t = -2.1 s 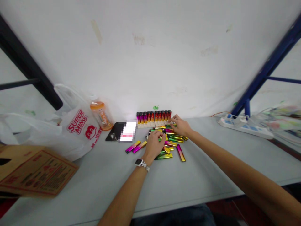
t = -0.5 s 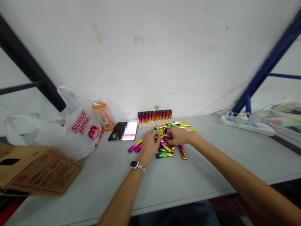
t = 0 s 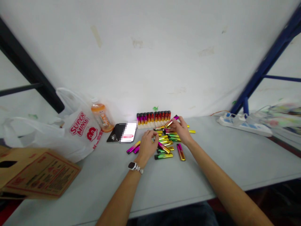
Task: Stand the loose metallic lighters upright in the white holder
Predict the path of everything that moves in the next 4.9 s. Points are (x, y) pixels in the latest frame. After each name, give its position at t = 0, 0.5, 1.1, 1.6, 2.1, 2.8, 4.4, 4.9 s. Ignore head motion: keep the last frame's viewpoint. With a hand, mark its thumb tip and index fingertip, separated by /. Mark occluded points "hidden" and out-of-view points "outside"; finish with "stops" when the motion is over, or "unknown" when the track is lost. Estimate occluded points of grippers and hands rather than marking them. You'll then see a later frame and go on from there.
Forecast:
purple-gold metallic lighter: (172, 122) (173, 126) (174, 131) (176, 131) (174, 129) (149, 119) stops
purple-gold metallic lighter: (169, 131) (169, 131) (169, 131) (169, 131) (169, 131) (169, 131) (170, 120) (172, 127)

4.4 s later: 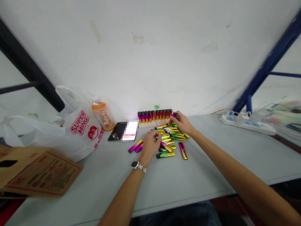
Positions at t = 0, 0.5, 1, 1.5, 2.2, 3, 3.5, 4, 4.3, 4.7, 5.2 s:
purple-gold metallic lighter: (173, 119) (175, 125) hidden hidden (172, 126) (154, 117) stops
purple-gold metallic lighter: (166, 147) (166, 147) (166, 147) (166, 147) (166, 147) (166, 147) (166, 147) (166, 147) (168, 142) (167, 141) (161, 134)
left hand: (160, 135)/(161, 139) (159, 134)/(160, 137) (160, 134)/(161, 138) (160, 134)/(161, 138) (160, 134)/(161, 138) (159, 134)/(161, 138) (159, 134)/(160, 138) (159, 147)/(162, 141) (164, 145)/(164, 141) (164, 144)/(162, 142) (164, 132)/(164, 131)
right hand: (171, 118)/(173, 118) (175, 119)/(172, 127) unknown

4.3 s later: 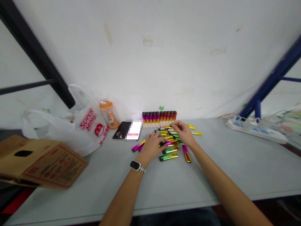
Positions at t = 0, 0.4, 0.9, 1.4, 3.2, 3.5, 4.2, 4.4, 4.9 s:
purple-gold metallic lighter: (171, 143) (170, 143) (164, 135) (161, 135) (163, 143) (168, 118) (161, 117) stops
left hand: (167, 145)/(167, 142) (166, 145)/(165, 143) (168, 133)/(168, 132) (166, 131)/(166, 137) (157, 129)/(166, 143) (162, 131)/(161, 135) (163, 133)/(161, 142) (165, 135)/(162, 143) (169, 137)/(167, 145)
right hand: (171, 125)/(170, 127) (170, 143)/(168, 141) (165, 138)/(168, 142) (172, 131)/(172, 141) (165, 144)/(161, 140) (169, 117)/(168, 114) (162, 115)/(161, 116) (163, 116)/(160, 114) (181, 136)/(183, 134)

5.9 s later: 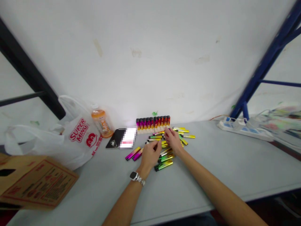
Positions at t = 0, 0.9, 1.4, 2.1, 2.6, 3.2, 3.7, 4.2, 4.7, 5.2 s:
purple-gold metallic lighter: (167, 132) (170, 137) (169, 138) (159, 125) (158, 122) stops
purple-gold metallic lighter: (138, 154) (138, 154) (138, 154) (138, 154) (138, 154) (138, 154) (141, 152) (139, 149) (147, 138) (150, 134)
left hand: (160, 141)/(159, 150) (162, 143)/(161, 152) (163, 143)/(161, 153) (163, 144)/(161, 154) (162, 144)/(160, 154) (139, 150)/(138, 148) (142, 154)/(142, 151) (140, 149)/(140, 140) (145, 140)/(144, 134) (155, 132)/(156, 134)
right hand: (165, 127)/(165, 134) (166, 135)/(168, 142) (165, 136)/(167, 142) (158, 123)/(158, 122) (158, 122)/(157, 119) (160, 123)/(157, 119) (152, 139)/(150, 137) (148, 149)/(145, 146) (148, 142)/(150, 143) (159, 138)/(160, 140)

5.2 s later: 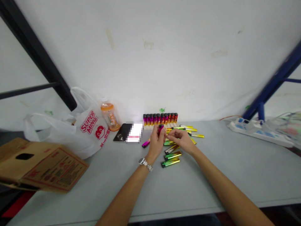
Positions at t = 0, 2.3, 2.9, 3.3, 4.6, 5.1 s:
purple-gold metallic lighter: (160, 131) (166, 139) (170, 118) stops
purple-gold metallic lighter: (147, 143) (147, 143) (150, 140) (150, 141) hidden (161, 141)
left hand: (165, 129)/(165, 130) (163, 131)/(168, 140) (151, 142)/(152, 139) (148, 144)/(151, 140) unknown
right hand: (168, 135)/(169, 138) (169, 136)/(169, 134) (172, 119)/(169, 117) (170, 118)/(168, 117) (174, 132)/(172, 127) (172, 135)/(169, 133)

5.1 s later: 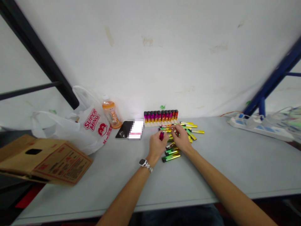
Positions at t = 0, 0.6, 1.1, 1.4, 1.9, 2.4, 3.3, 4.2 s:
purple-gold metallic lighter: (161, 136) (161, 136) (161, 136) (162, 139) (179, 120) (174, 116) stops
left hand: (166, 133)/(166, 139) (167, 133)/(166, 140) (167, 132)/(167, 139) (159, 129)/(165, 143) (163, 128)/(164, 132) (162, 131)/(162, 136) (158, 136)/(158, 137) (151, 130)/(152, 132)
right hand: (172, 131)/(169, 129) (172, 131)/(169, 130) (168, 134)/(165, 130) (164, 141)/(160, 136) (179, 118)/(182, 118) (172, 113)/(174, 114) (172, 125)/(169, 118) (156, 130)/(161, 132)

